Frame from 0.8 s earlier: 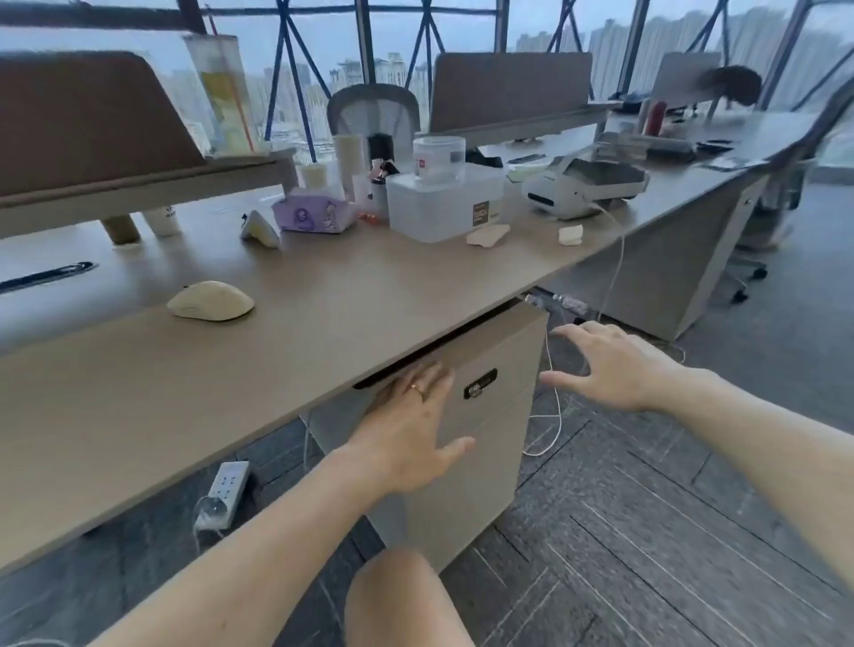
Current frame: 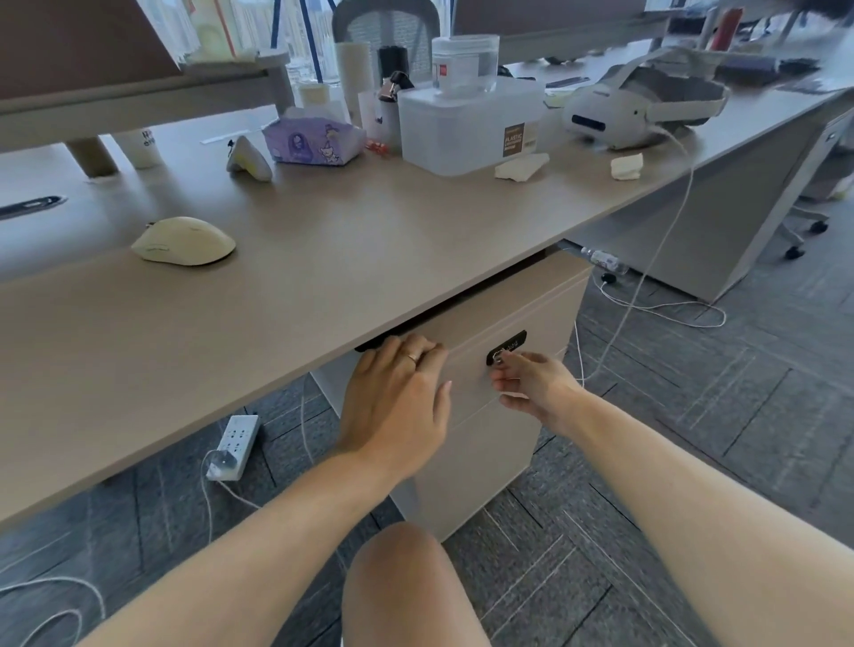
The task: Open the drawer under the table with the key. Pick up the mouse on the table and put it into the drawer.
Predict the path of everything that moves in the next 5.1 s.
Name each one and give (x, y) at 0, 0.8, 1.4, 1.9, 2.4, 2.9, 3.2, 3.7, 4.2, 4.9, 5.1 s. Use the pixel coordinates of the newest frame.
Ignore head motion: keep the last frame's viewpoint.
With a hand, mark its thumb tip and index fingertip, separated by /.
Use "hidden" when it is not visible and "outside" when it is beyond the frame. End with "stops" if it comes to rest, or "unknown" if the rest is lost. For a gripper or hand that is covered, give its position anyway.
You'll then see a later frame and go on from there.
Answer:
beige top drawer with black lock: (523, 358) (537, 401) (561, 428) (562, 423) (567, 431) stops
cream computer mouse: (184, 241) (184, 241) (184, 241) (184, 241) (184, 241) (184, 241) (159, 238) (171, 226) (439, 196) (640, 285) (624, 303)
small metal key: (500, 358) (598, 435) (685, 505) (673, 497) stops
left hand: (442, 382)/(438, 355) (469, 393)/(443, 347) (516, 465)/(450, 342) (529, 443)/(466, 334) (216, 292)/(184, 240) (72, 335)/(56, 298) (68, 334)/(54, 295) (68, 334)/(52, 297) (151, 335)/(138, 290) (517, 443)/(461, 329) (526, 456)/(455, 331)
right hand: (501, 354)/(494, 366) (595, 428)/(583, 444) (685, 498)/(668, 514) (734, 430)/(752, 425) (386, 287)/(418, 210) (160, 280)/(183, 217) (138, 265)/(131, 210) (161, 247)/(140, 212) (427, 222)/(408, 174) (627, 311)/(628, 249) (612, 333)/(610, 273)

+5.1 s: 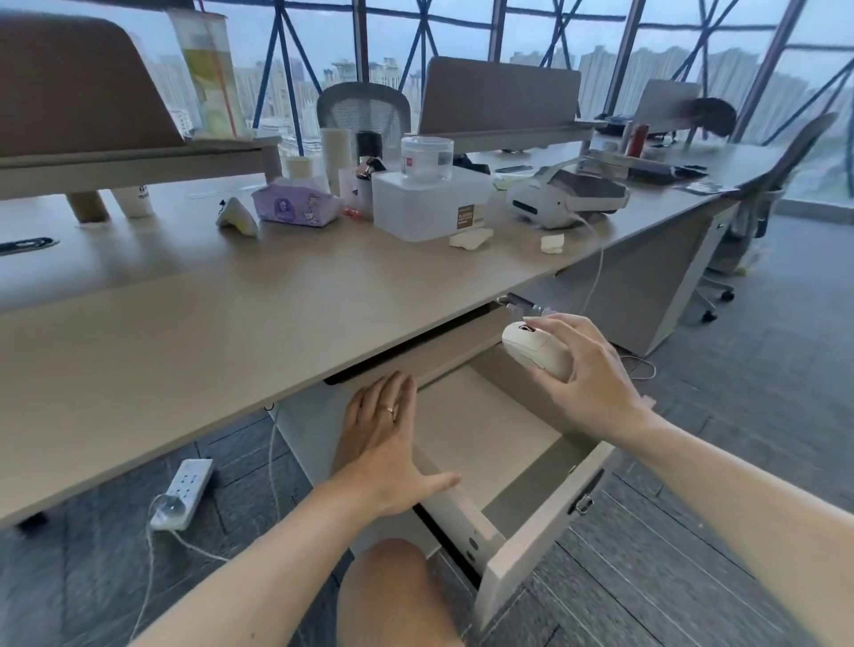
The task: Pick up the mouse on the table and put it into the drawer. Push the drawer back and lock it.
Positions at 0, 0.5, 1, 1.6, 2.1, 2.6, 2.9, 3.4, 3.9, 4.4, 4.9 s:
beige top drawer with black lock: (523, 483) (523, 483) (523, 483) (523, 483) (523, 483) (523, 476) (509, 465) (485, 433) (466, 412) (453, 405) (444, 402)
cream computer mouse: (538, 348) (489, 417) (484, 440) (486, 434) (493, 433) (493, 433) (493, 433) (493, 433) hidden hidden hidden
left hand: (464, 471)/(410, 368) (458, 473)/(411, 378) (453, 469)/(407, 380) (453, 468)/(406, 380) (453, 472)/(407, 381) (466, 483)/(412, 372) (474, 475)/(414, 373) (461, 464)/(416, 375) (405, 419)/(414, 376) (375, 417)/(409, 375) (373, 423)/(410, 379)
right hand: (529, 370)/(526, 325) (490, 438)/(481, 404) (477, 451)/(465, 410) (500, 452)/(465, 411) (533, 455)/(518, 415) (568, 464)/(586, 459) (554, 458)/(565, 450) (493, 409)/(514, 407) (470, 387)/(485, 386) (446, 381)/(472, 377) (446, 380)/(468, 375)

